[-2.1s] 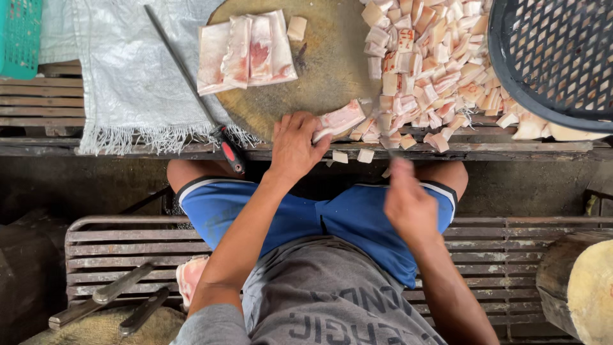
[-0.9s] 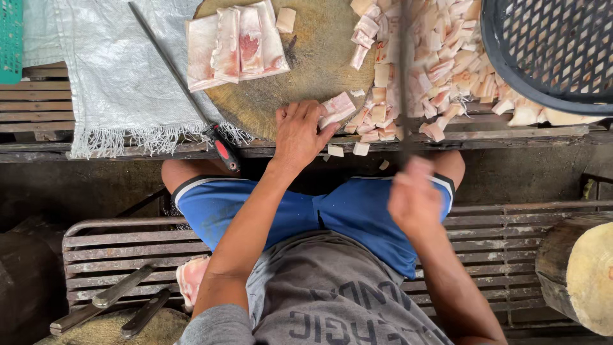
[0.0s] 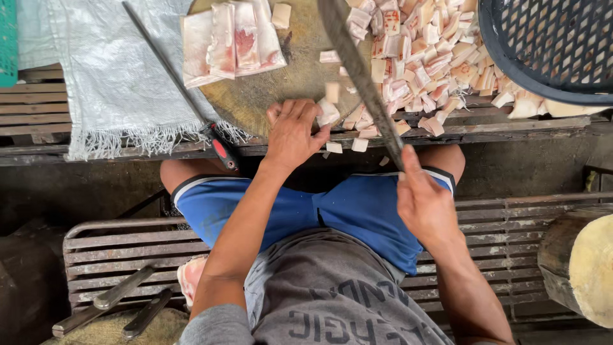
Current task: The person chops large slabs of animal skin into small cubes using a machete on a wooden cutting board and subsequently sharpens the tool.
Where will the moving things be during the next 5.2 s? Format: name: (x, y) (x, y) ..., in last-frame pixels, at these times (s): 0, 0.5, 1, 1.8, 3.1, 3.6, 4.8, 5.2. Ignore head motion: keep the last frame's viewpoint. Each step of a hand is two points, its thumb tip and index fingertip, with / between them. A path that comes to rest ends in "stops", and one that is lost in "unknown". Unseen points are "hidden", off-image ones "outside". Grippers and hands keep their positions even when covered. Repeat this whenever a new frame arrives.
machete: (369, 96) (348, 107) (352, 116) (419, 91) (411, 112) (354, 112) (347, 115) (341, 106)
skin strip with red patch: (246, 38) (246, 38) (246, 38) (238, 33) (329, 93) (328, 96) (323, 103) (322, 101)
left hand: (327, 128)/(317, 113) (330, 130)/(323, 109) (261, 83)/(249, 65) (253, 61)/(208, 20) (302, 104)/(313, 84) (325, 90)/(309, 51) (320, 95)/(297, 60) (322, 96)/(303, 63)
right hand: (407, 184)/(411, 151) (382, 183)/(382, 152) (403, 169)/(394, 147) (417, 142)/(431, 111) (411, 168)/(424, 136) (369, 162)/(373, 130) (364, 164)/(366, 131) (362, 161)/(365, 128)

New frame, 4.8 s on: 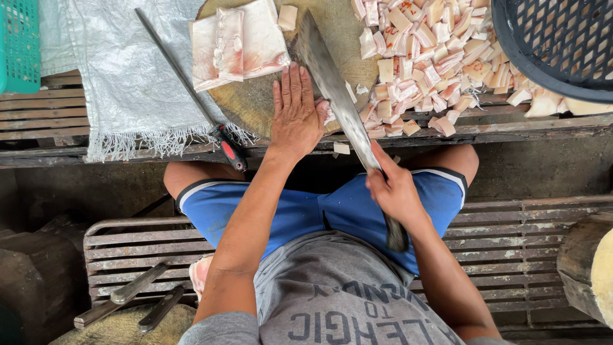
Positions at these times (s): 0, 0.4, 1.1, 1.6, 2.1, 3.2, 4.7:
machete: (351, 125) (345, 115) (352, 101) (394, 115) (379, 107) (381, 113) (497, 87)
left hand: (325, 104)/(301, 70) (327, 105)/(307, 73) (315, 118)/(334, 106) (308, 95)/(335, 100) (319, 118)/(314, 92) (317, 113)/(317, 103) (321, 110)/(317, 103)
right hand: (370, 173)/(371, 139) (368, 170)/(370, 137) (360, 144)/(365, 111) (396, 168)/(409, 136) (391, 175)/(403, 143) (401, 177)/(408, 146) (446, 186)/(481, 163)

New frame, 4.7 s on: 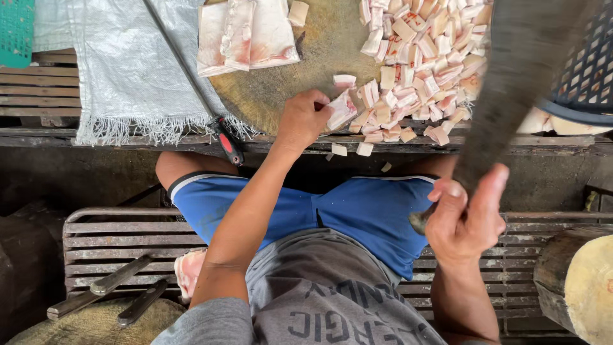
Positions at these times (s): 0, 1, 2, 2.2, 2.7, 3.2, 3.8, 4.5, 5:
machete: (508, 96) (356, 107) (433, 63) (414, 75) (396, 105) (455, 95) (450, 92) (543, 123) (440, 91)
skin strip with red patch: (339, 110) (332, 100) hidden hidden hidden hidden hidden hidden hidden
whitish skin strip: (239, 34) (239, 34) (245, 17) (251, 22) (339, 105) (339, 109) (337, 109) (338, 106) (334, 110)
left hand: (329, 109)/(325, 103) (325, 123)/(319, 112) (257, 46)/(221, 13) (257, 56)/(232, 29) (327, 111)/(328, 98) (317, 136)/(313, 111) (320, 129)/(316, 112) (328, 125)/(327, 112) (329, 128)/(326, 113)
right hand: (451, 189)/(488, 167) (381, 183)/(383, 150) (438, 132)/(452, 102) (423, 143)/(433, 113) (407, 176)/(421, 144) (446, 184)/(474, 156) (447, 183)/(470, 151) (474, 184)/(522, 168) (443, 175)/(456, 143)

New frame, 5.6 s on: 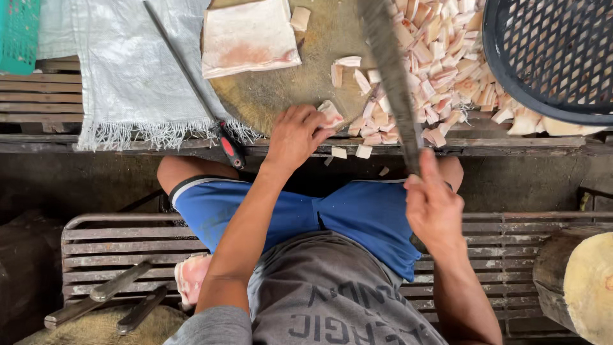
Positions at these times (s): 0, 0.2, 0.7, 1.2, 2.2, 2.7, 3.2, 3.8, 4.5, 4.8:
machete: (400, 101) (537, 155) (368, 115) (379, 75) (450, 80) (353, 111) (378, 97) (342, 131) (382, 112) (348, 116)
large slab of animal skin: (249, 38) (249, 38) (249, 38) (249, 38) (271, 41) (300, 118) (285, 130) (285, 147) (292, 131) (278, 145)
left hand: (331, 136)/(322, 125) (335, 141)/(317, 122) (333, 136)/(322, 122) (281, 103)/(272, 94) (258, 57)/(238, 48) (288, 134)/(276, 122) (285, 133)/(275, 122) (287, 140)/(279, 126) (288, 133)/(278, 122) (278, 140)/(270, 124)
right hand: (420, 185)/(431, 152) (465, 204)/(521, 194) (388, 187)/(396, 154) (429, 137)/(421, 113) (439, 149)/(469, 113) (380, 181)/(386, 150) (403, 177)/(413, 149) (376, 185)/(376, 149) (380, 170)/(384, 143) (374, 172)/(376, 143)

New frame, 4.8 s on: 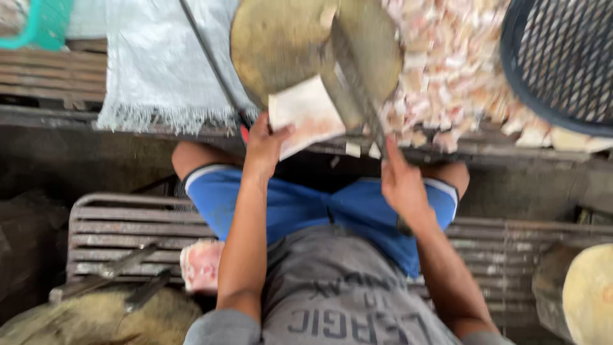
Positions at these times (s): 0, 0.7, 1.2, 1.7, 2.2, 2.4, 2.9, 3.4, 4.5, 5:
machete: (364, 105) (345, 107) (509, 125) (359, 112) (485, 112) (352, 97) (384, 96) (347, 103) (375, 94) (361, 92)
large slab of animal skin: (306, 115) (315, 103) (324, 97) (320, 104) (325, 103) (314, 95) (308, 101) (322, 104) (321, 99) (318, 96)
left hand: (292, 126)/(285, 111) (305, 121)/(290, 108) (308, 119)/(295, 105) (307, 123)/(302, 112) (307, 122)/(302, 111) (299, 125)/(296, 112) (293, 97)/(305, 83) (306, 89)/(298, 81) (299, 85)/(297, 79) (292, 80)/(280, 73)
right hand: (385, 162)/(390, 132) (368, 168)/(369, 136) (417, 151)/(433, 133) (370, 163)/(376, 130) (407, 153)/(427, 122) (371, 171)/(374, 140) (397, 155)/(406, 125) (372, 165)/(375, 135) (386, 162)/(398, 130) (388, 169)/(399, 135)

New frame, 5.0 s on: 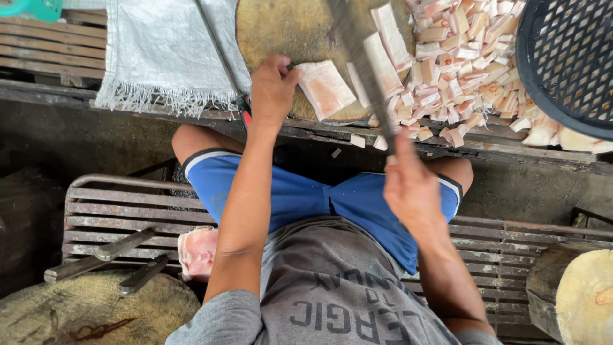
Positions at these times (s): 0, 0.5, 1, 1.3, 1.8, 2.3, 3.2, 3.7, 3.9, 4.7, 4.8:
machete: (372, 86) (347, 90) (356, 83) (360, 88) (385, 83) (350, 108) (379, 87) (350, 93) (403, 77) (405, 92) (417, 89)
large slab of animal skin: (326, 89) (323, 91) (313, 100) (309, 94) (331, 98) (325, 114) (325, 103) (329, 101) stops
left hand: (299, 71)/(287, 63) (305, 85)/(294, 65) (306, 101)/(300, 83) (306, 104)/(297, 87) (324, 112)/(315, 90) (310, 113)/(308, 100) (314, 106)/(312, 95) (318, 100)/(314, 95) (320, 98)/(316, 93) (341, 55)/(341, 37) (352, 57)/(355, 31)
right hand: (396, 166)/(409, 131) (372, 159)/(373, 129) (372, 139)/(378, 105) (386, 154)/(388, 123) (399, 155)/(410, 122) (379, 168)/(380, 137) (399, 167)/(408, 134) (375, 161)/(376, 136) (415, 165)/(432, 130) (408, 150)/(420, 114) (414, 151)/(428, 117)

